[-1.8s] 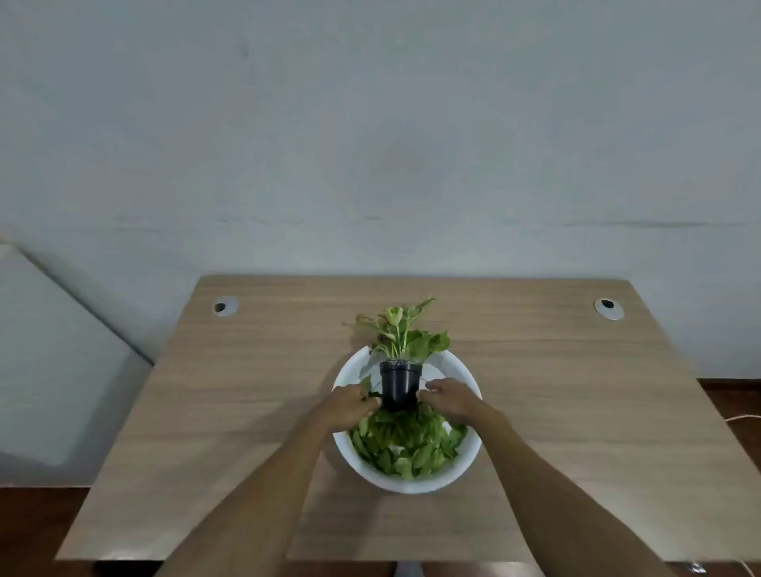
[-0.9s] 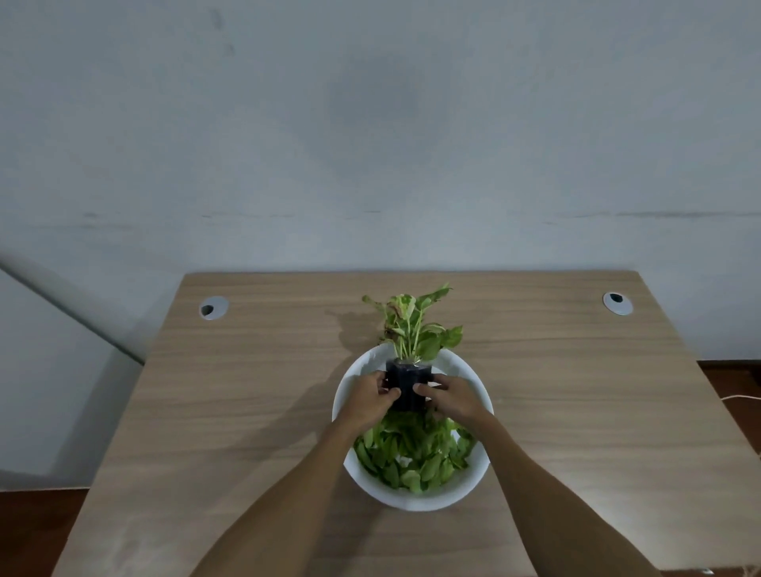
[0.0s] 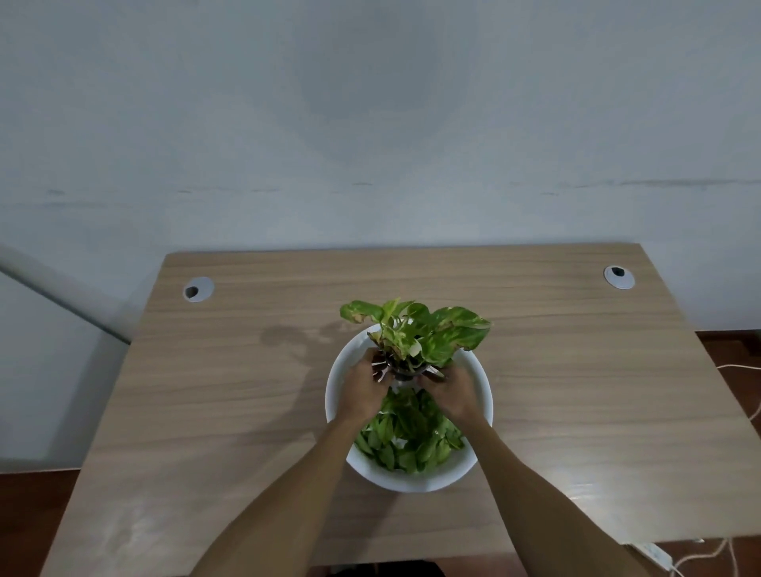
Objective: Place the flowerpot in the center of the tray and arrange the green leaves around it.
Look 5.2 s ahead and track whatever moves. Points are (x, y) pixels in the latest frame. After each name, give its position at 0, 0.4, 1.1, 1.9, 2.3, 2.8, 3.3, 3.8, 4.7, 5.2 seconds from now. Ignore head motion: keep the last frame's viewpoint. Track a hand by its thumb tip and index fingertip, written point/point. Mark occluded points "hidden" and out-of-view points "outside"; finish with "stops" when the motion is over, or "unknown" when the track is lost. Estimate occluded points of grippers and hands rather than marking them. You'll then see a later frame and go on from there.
leafy plant in small black pot: (408, 346) (407, 353) (404, 363) stops
large bunch of green leaves: (409, 435) (409, 435) (409, 435) (405, 434) (400, 437) (391, 434) (393, 436) (401, 441) (384, 453) (398, 453)
left hand: (390, 371)/(390, 355) (393, 375)/(389, 357) (372, 379)/(377, 354) (395, 437)/(385, 437) (373, 404)/(376, 377) (369, 423)/(369, 425) (375, 432)/(380, 422) (374, 421)/(377, 398) (364, 418)/(371, 409) (383, 435)/(375, 438)
right hand: (415, 377)/(419, 363) (415, 378)/(419, 374) (445, 376)/(439, 379) (428, 448)/(429, 458) (415, 411)/(420, 384) (395, 431)/(400, 415) (385, 444)/(396, 430) (425, 426)/(437, 401) (386, 460)/(379, 449) (411, 449)/(423, 424)

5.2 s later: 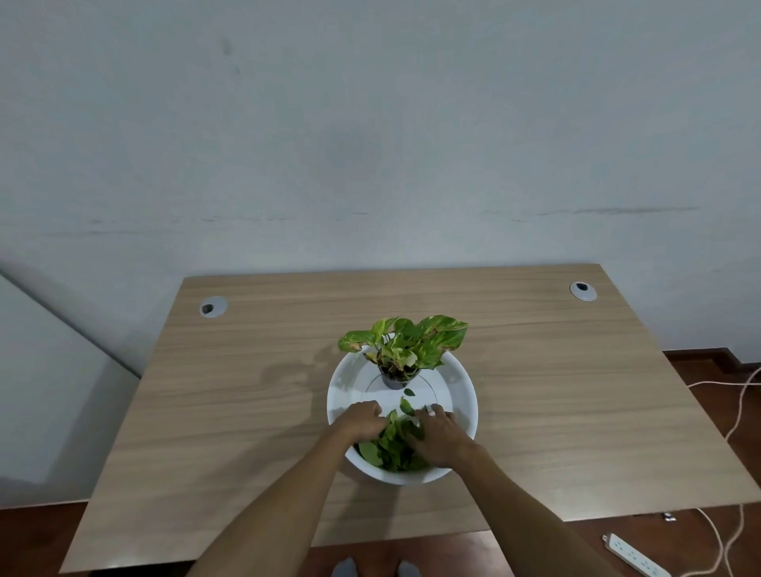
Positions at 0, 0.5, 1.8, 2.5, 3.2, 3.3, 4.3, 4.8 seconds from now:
large bunch of green leaves: (397, 443) (393, 451) (394, 444) (403, 429) (400, 435) (397, 439) (388, 450) (388, 459)
left hand: (383, 420)/(377, 424) (380, 422)/(379, 431) (387, 430)/(390, 421) (396, 413)/(399, 404) (397, 420)/(401, 411) (392, 422)/(397, 414) (374, 426)/(372, 413) (387, 433)/(378, 444)
right hand: (408, 432)/(418, 414) (385, 444)/(397, 452) (397, 438)/(391, 432) (405, 422)/(403, 420) (403, 425)/(401, 425) (399, 426)/(398, 426) (400, 443)/(403, 443) (388, 452)/(395, 455)

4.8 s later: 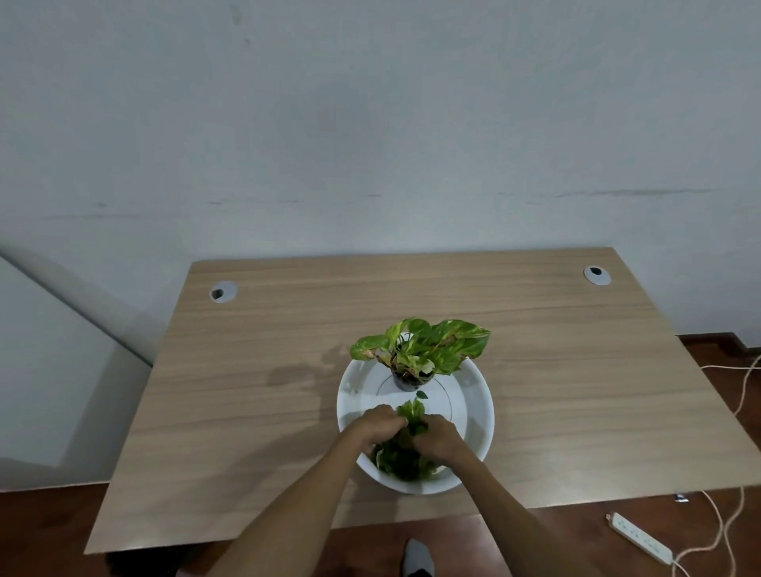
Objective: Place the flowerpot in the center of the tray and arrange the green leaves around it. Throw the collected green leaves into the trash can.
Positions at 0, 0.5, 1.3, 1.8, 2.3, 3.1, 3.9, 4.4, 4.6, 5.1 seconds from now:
large bunch of green leaves: (405, 444) (401, 437) (395, 404) (395, 406) (328, 390) (130, 429) (105, 493) (177, 514) (190, 519) (186, 530)
left hand: (404, 418)/(395, 429) (398, 424)/(395, 424) (372, 403)/(373, 402) (370, 405)/(376, 408) (282, 402)/(282, 408) (23, 468)/(19, 469) outside (79, 541)/(89, 524) (105, 541)/(114, 524) (101, 546)/(113, 529)
right hand: (405, 437)/(412, 440) (396, 434)/(404, 439) (377, 410)/(378, 408) (377, 411)/(380, 416) (289, 403)/(301, 415) (10, 480)/(38, 472) outside (94, 530)/(93, 540) (117, 529)/(112, 537) (121, 533)/(125, 522)

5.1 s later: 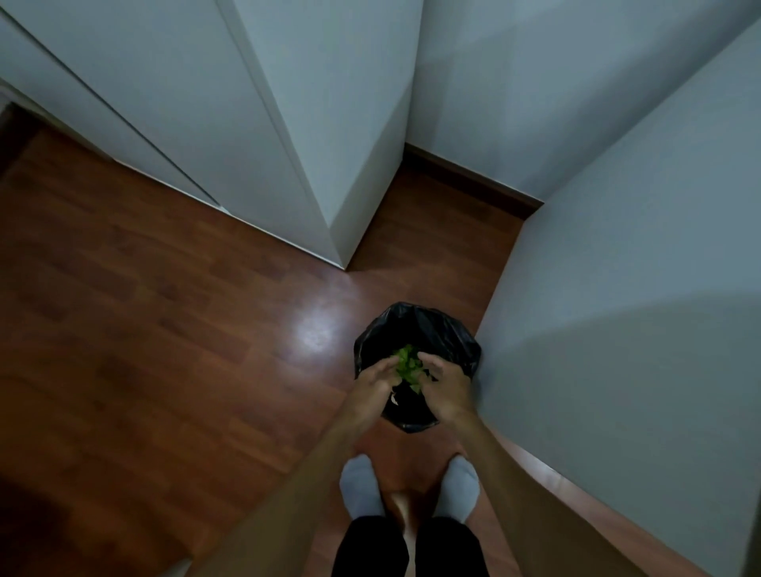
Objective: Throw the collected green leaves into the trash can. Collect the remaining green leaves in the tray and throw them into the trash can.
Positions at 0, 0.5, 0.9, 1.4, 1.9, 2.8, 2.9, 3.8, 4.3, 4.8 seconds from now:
left hand: (400, 381)/(404, 360) (396, 373)/(404, 368) (369, 357)/(382, 370) (581, 430)/(530, 418) unknown
right hand: (419, 375)/(416, 358) (427, 383)/(423, 364) (398, 387)/(401, 360) outside/(733, 383) unknown

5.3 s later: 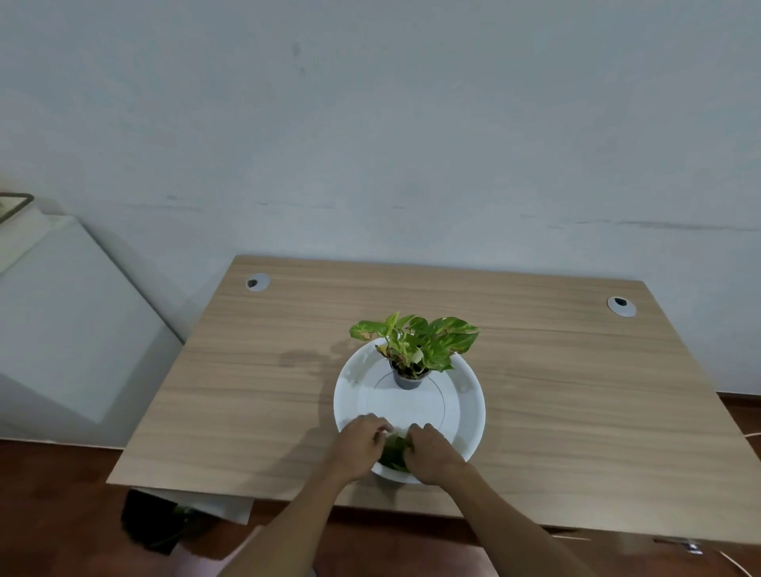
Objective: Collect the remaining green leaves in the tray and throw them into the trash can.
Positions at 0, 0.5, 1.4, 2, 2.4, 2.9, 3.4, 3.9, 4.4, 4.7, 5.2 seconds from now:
small bunch of green leaves: (395, 452) (372, 445) (383, 462) (401, 465) (384, 422) (350, 399) (360, 407) (366, 404) (357, 411) (362, 412) (368, 412)
left hand: (377, 432)/(391, 432) (343, 420)/(332, 396) (339, 425)/(332, 395) (341, 424)/(335, 392) (327, 387)/(328, 377) (342, 394)/(358, 378) (358, 385)/(371, 371) (358, 387)/(374, 374) (349, 392)/(367, 385) (353, 392)/(372, 386) (360, 394)/(380, 387)
right hand: (411, 445)/(413, 445) (371, 453)/(368, 427) (404, 466)/(368, 439) (416, 459)/(397, 464) (390, 417)/(377, 416) (356, 398)/(338, 387) (373, 398)/(341, 388) (391, 393)/(358, 374) (421, 457)/(397, 438) (404, 460)/(403, 445) (408, 452)/(404, 440)

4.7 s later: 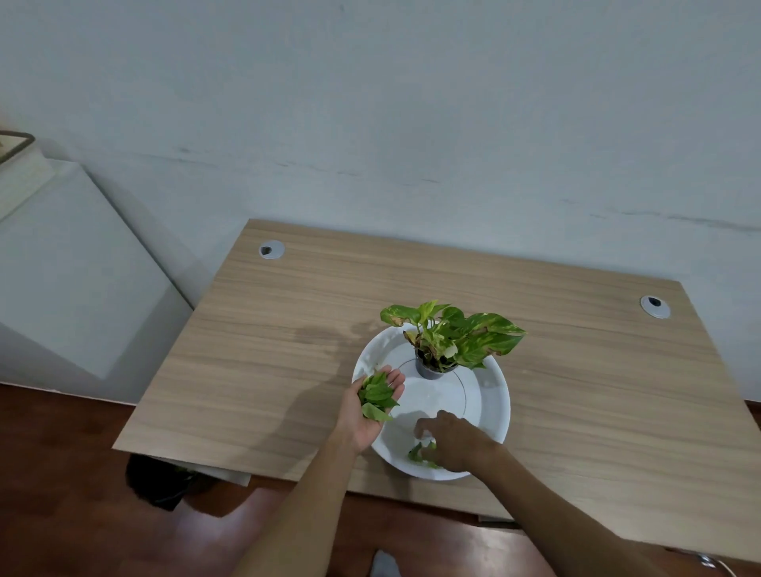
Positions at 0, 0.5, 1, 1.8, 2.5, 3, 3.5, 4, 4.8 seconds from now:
small bunch of green leaves: (378, 397) (384, 397) (380, 395) (380, 395) (342, 407) (361, 409) stops
left hand: (372, 377)/(392, 373) (378, 380)/(400, 375) (372, 379)/(394, 372) (372, 378)/(391, 370) (335, 395)/(357, 383) (353, 393)/(376, 383) (356, 396)/(377, 387) (348, 394)/(370, 385) (351, 394)/(370, 386)
right hand: (421, 451)/(419, 435) (424, 443)/(420, 430) (432, 436)/(417, 437) (401, 374)/(383, 371) (392, 425)/(378, 382) (449, 442)/(415, 425) (450, 467)/(417, 436) (453, 456)/(421, 454) (433, 434)/(426, 430)

